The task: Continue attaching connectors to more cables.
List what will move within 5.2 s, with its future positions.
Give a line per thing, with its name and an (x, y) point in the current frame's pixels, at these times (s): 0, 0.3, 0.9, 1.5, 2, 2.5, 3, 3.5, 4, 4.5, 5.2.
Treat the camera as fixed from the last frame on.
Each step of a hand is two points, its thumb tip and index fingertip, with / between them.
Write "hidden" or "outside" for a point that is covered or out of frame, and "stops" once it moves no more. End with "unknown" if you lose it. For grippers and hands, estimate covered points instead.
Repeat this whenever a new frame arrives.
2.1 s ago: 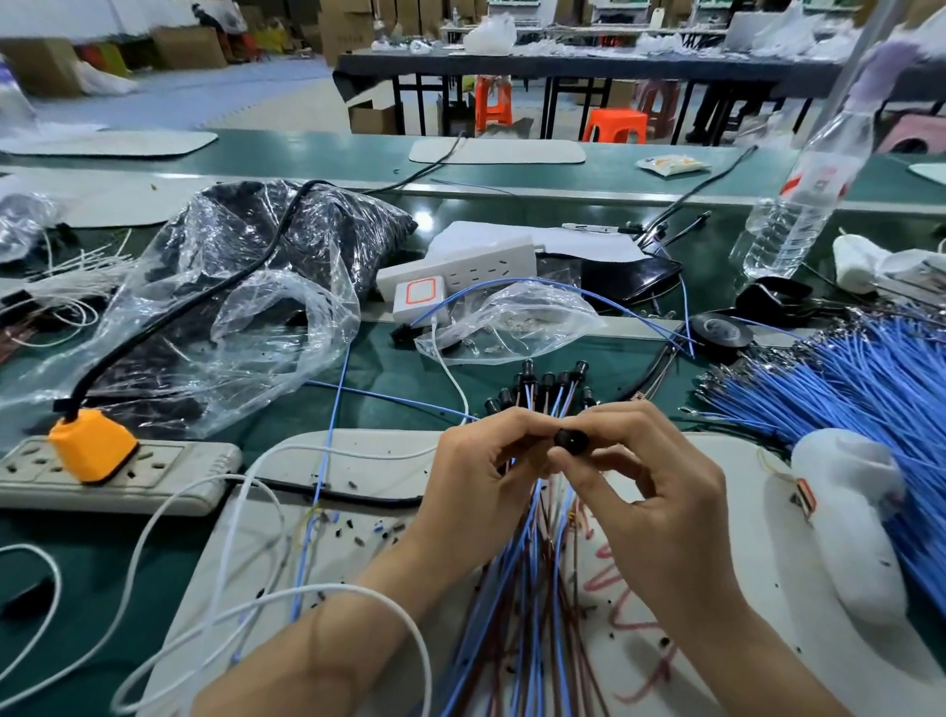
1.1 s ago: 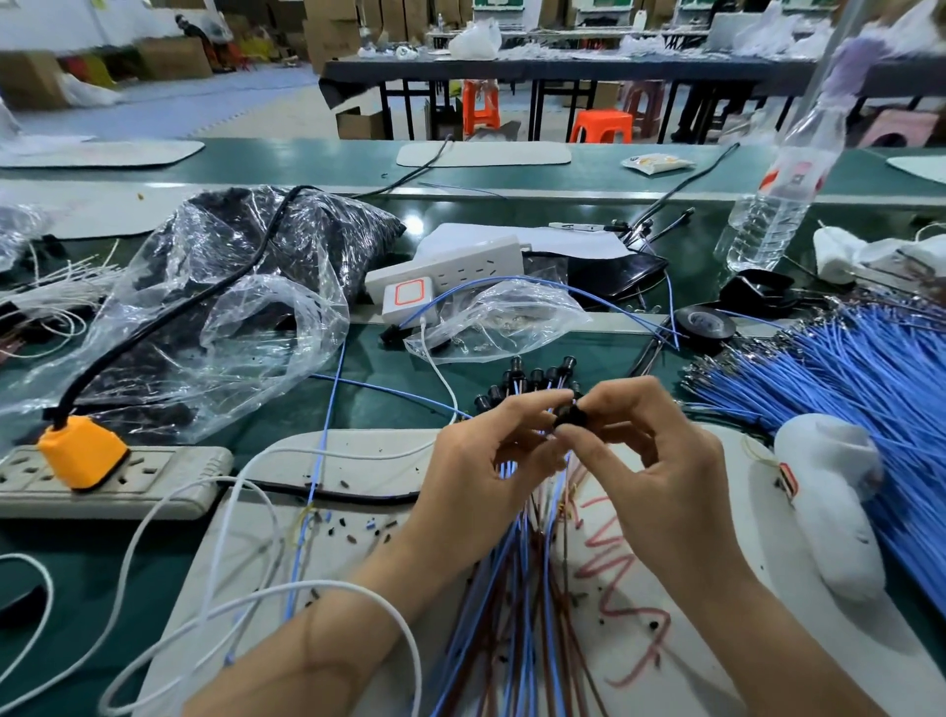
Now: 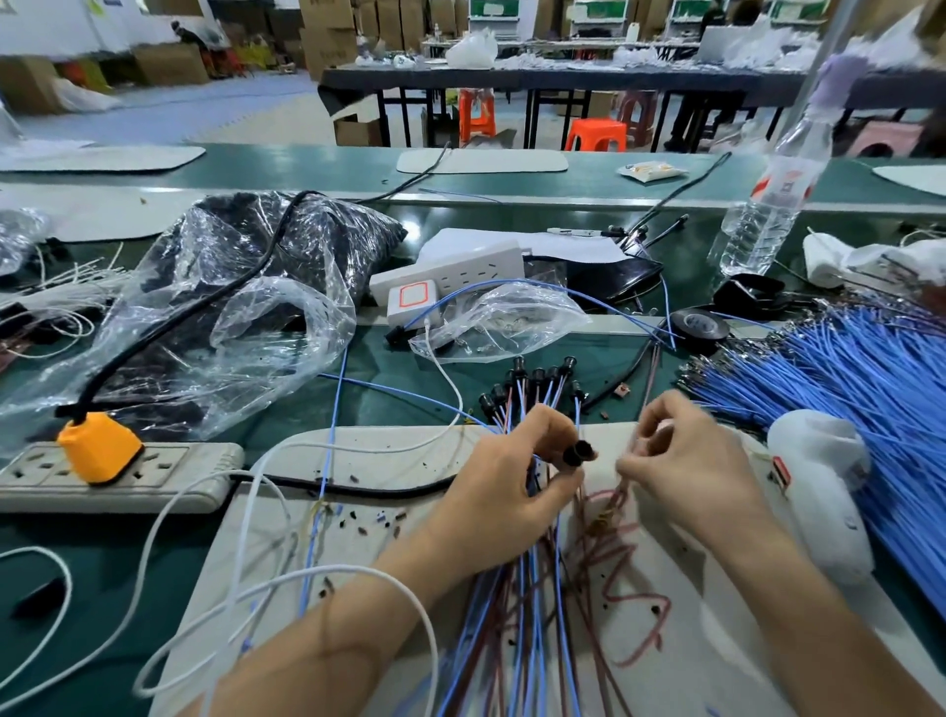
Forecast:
black connector with blue wire: (578, 452) (590, 481) (606, 505) (573, 454) (558, 437) (559, 436) (567, 440) (562, 426) (532, 386) (460, 352) (433, 348)
brown wire: (627, 470) (619, 483) (684, 406) (705, 379) (730, 386) (729, 400) (685, 386) (619, 368) (539, 430) (514, 506) (500, 474)
left hand: (577, 465)/(580, 444) (590, 488)/(592, 462) (583, 501)/(609, 478) (564, 464)/(588, 446) (559, 444)/(580, 433) (551, 440)/(573, 427) (559, 444)/(592, 411) (562, 432)/(568, 407) (549, 405)/(544, 388) (469, 360)/(494, 342) (443, 358)/(454, 339)
right hand: (617, 463)/(635, 438) (600, 456)/(631, 476) (729, 365)/(721, 375) (746, 346)/(715, 343) (735, 382)/(722, 370) (733, 397)/(722, 382) (670, 395)/(640, 384) (576, 405)/(560, 398) (537, 439)/(548, 421) (522, 586)/(525, 610) (510, 546)/(489, 567)

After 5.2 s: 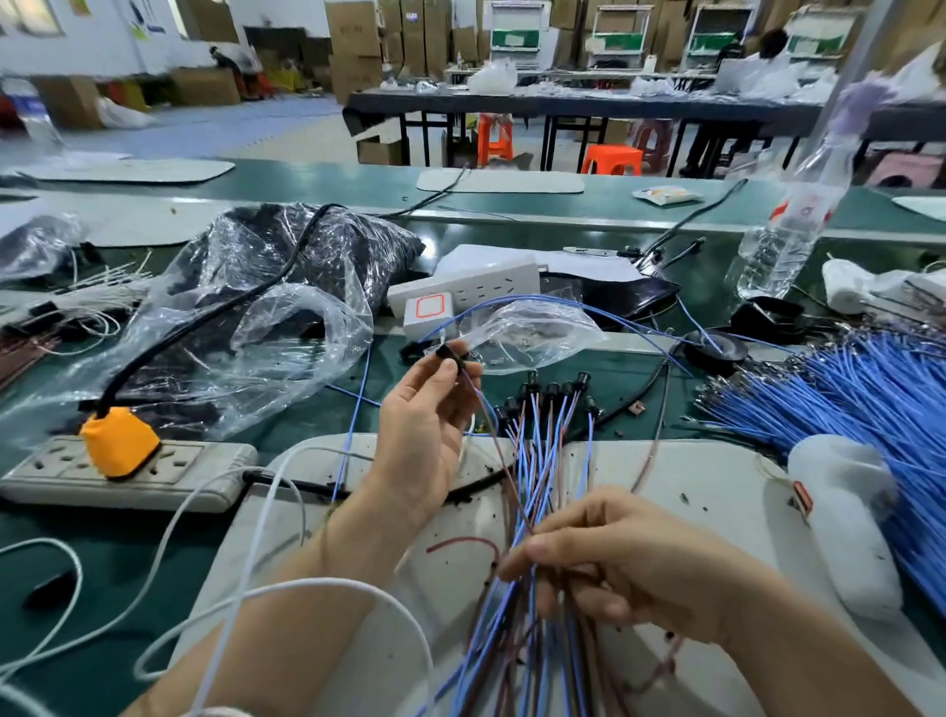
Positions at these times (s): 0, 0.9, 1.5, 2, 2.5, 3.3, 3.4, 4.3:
black connector with blue wire: (449, 356) (585, 435) (588, 435) (586, 438) (591, 444) (521, 392) (517, 394) (540, 409)
brown wire: (513, 485) (603, 581) (617, 582) (631, 596) (644, 611) (617, 566) (616, 570) (620, 581)
left hand: (458, 367)/(470, 348) (578, 436)/(592, 409) (582, 436)/(598, 411) (576, 442)/(593, 412) (583, 445)/(592, 418) (525, 405)/(530, 387) (522, 406)/(527, 390) (541, 424)/(549, 399)
right hand: (522, 557)/(500, 579) (568, 457)/(569, 463) (571, 448)/(574, 448) (565, 456)/(573, 455) (562, 458)/(575, 461) (553, 333)/(526, 326) (540, 342)/(525, 345) (577, 408)/(578, 393)

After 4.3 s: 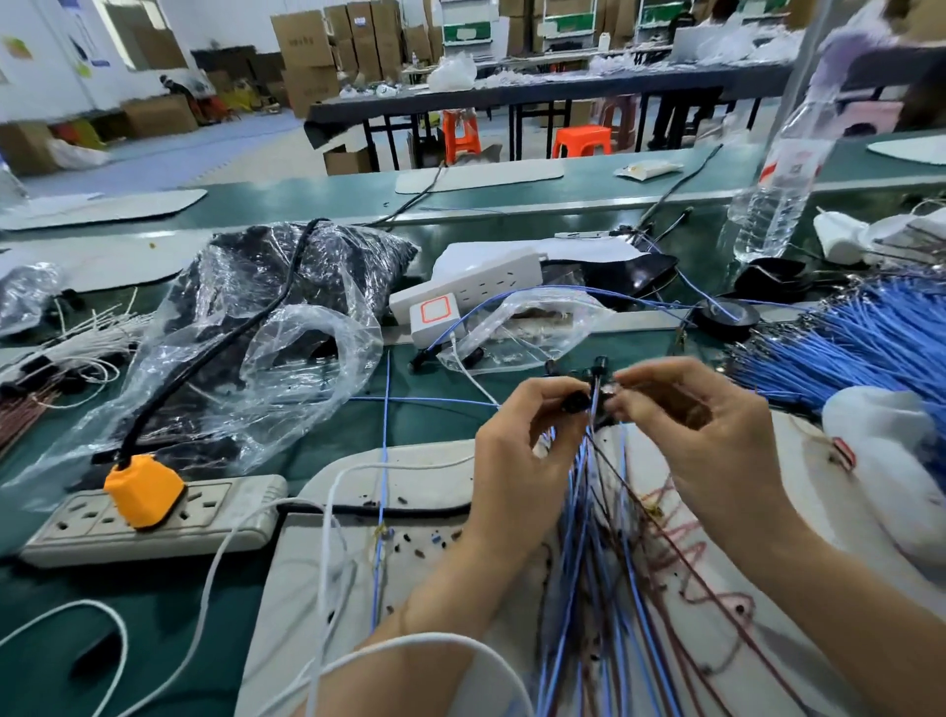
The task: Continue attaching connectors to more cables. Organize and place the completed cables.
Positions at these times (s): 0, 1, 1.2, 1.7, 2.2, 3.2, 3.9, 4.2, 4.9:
black connector with blue wire: (576, 401) (618, 424) (621, 425) (627, 445) (635, 455) (641, 441) (744, 349) (741, 362) hidden
brown wire: (687, 565) (713, 565) (673, 589) (622, 598) (607, 607) hidden (599, 400) (654, 504) hidden
blue wire: (384, 470) (384, 470) (384, 470) (384, 470) (384, 470) (384, 470) (384, 470) (384, 470) (398, 503)
left hand: (580, 416)/(585, 390) (618, 437)/(630, 411) (622, 435)/(631, 416) (623, 451)/(634, 441) (640, 469)/(631, 459) (642, 446)/(655, 416) (574, 425)/(596, 395) (630, 556)/(652, 576) (433, 371)/(424, 382)
right hand: (615, 395)/(618, 379) (642, 413)/(639, 411) (645, 420)/(633, 415) (645, 445)/(631, 442) (650, 465)/(645, 459) (667, 419)/(596, 440) (732, 356)/(713, 338) (730, 360)/(731, 365) (624, 426)/(602, 401)

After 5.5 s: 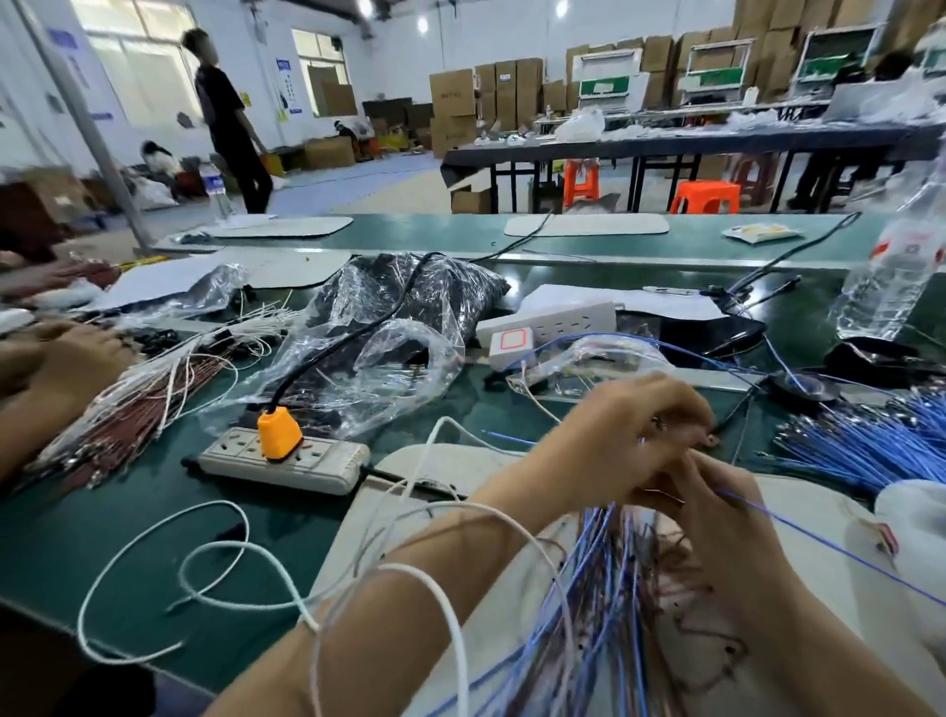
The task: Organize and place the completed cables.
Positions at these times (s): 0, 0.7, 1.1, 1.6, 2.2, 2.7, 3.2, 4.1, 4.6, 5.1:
blue wire: (732, 498) (697, 477) (695, 462) (729, 469) (772, 455) (748, 448) (767, 444) (793, 449) (649, 579) (667, 566)
black connector: hidden hidden hidden hidden (598, 443) (609, 437) (616, 459) (582, 428) (576, 515) (589, 496)
left hand: (683, 425)/(690, 418) (414, 363)/(417, 357) (399, 363)/(416, 361) (456, 316)/(457, 321) (606, 455)/(595, 440) (618, 448)/(622, 424) (635, 456)/(643, 448) (598, 422)/(609, 407) (553, 401)/(560, 389) (567, 417)/(589, 406)
right hand: (655, 444)/(629, 469) (722, 422)/(705, 459) (702, 439)/(702, 443) (677, 464)/(674, 450) (719, 420)/(686, 432) (712, 431)/(706, 431) (733, 427)/(709, 428) (711, 440)/(693, 432) (575, 517)/(565, 493) (594, 501)/(585, 485)

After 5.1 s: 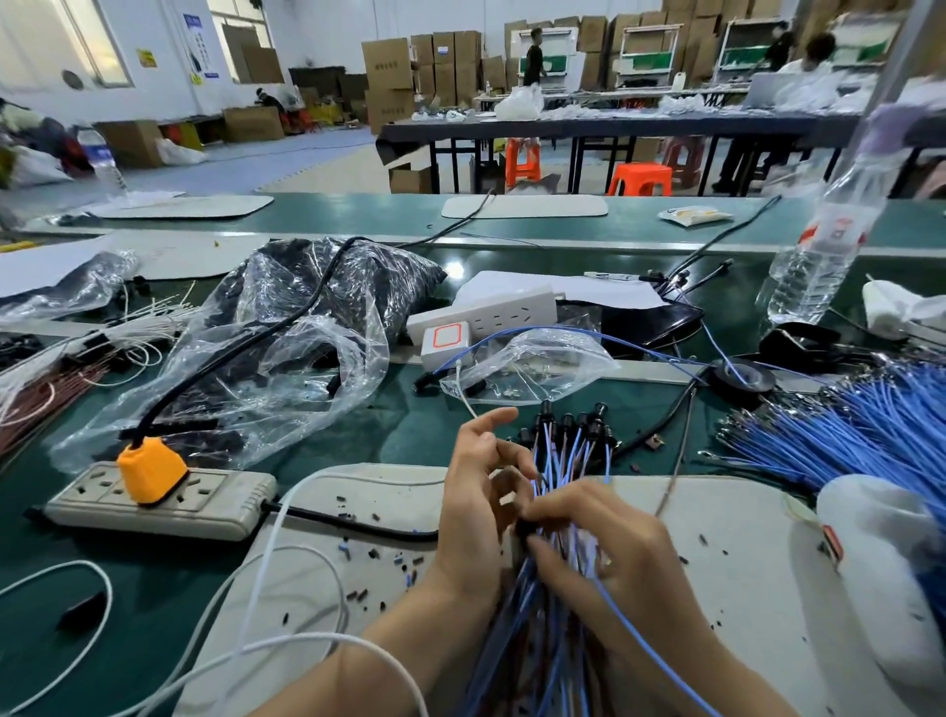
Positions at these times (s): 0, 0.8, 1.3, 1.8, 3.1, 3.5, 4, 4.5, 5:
blue wire: (613, 609) (751, 565) (732, 620) (725, 614) (736, 575) (752, 561) (739, 513) (558, 378) (546, 316)
black connector: (526, 528) (551, 451) (551, 462) (557, 466) (595, 509) (612, 517) (608, 498) (734, 446) (757, 454)
left hand: (500, 432)/(525, 417) (564, 462)/(560, 438) (563, 473)/(560, 449) (569, 478)/(564, 451) (610, 507)/(598, 485) (626, 521)/(599, 511) (592, 495)/(594, 492) (424, 405)/(459, 399) (449, 396)/(446, 334)
right hand: (532, 532)/(521, 516) (712, 437)/(630, 479) (693, 501)/(626, 557) (681, 490)/(621, 562) (661, 456)/(598, 514) (615, 447)/(602, 500) (600, 467)/(591, 494) (723, 411)/(727, 439) (746, 416)/(755, 441)

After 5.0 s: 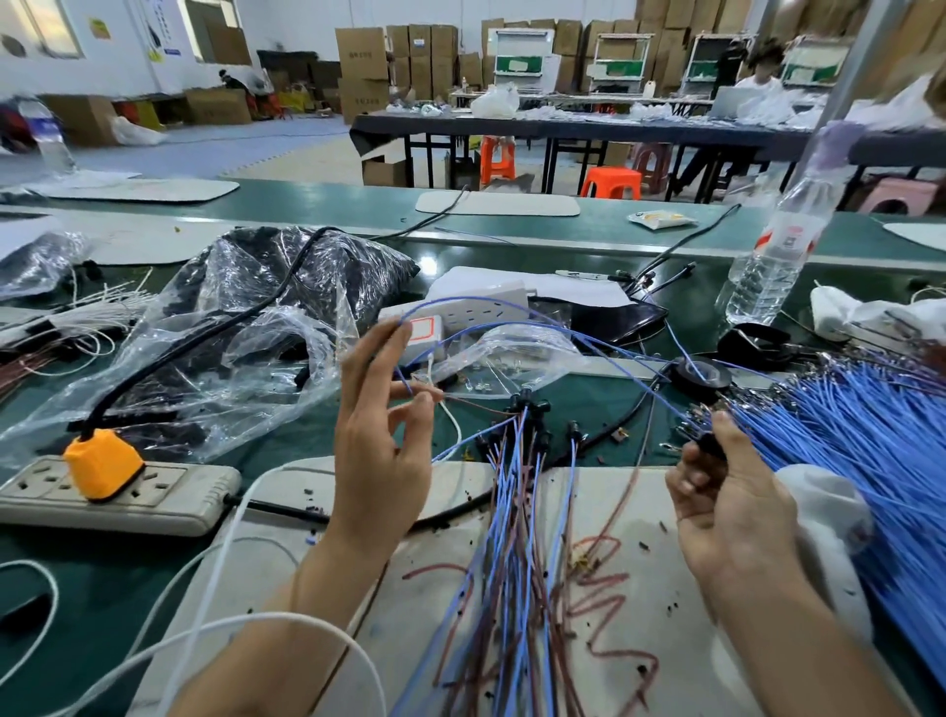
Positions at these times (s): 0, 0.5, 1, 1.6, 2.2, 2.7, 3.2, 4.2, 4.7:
blue wire: (517, 310) (519, 414) (502, 435) (424, 423) (424, 420) (427, 419) (423, 411) (433, 411) (435, 410)
black connector: (712, 445) (705, 439) (683, 423) (564, 475) (574, 487) (578, 492) (524, 453) (528, 466) (523, 454)
brown wire: (636, 470) (636, 470) (636, 470) (636, 470) (636, 470) (636, 470) (636, 470) (634, 478) (648, 492)
left hand: (420, 388)/(417, 326) (485, 420)/(506, 468) (445, 399)/(443, 365) (551, 473)/(555, 465) (548, 483)/(554, 481) (550, 480)/(558, 483) (547, 462)/(557, 441) (555, 477)/(559, 468) (547, 463)/(561, 433)
right hand: (703, 409)/(710, 432) (697, 409)/(707, 430) (663, 412)/(674, 406) (540, 487)/(555, 447) (538, 489)/(568, 483) (545, 488)/(570, 483) (645, 413)/(646, 436) (620, 485)/(627, 467) (633, 472)/(641, 433)

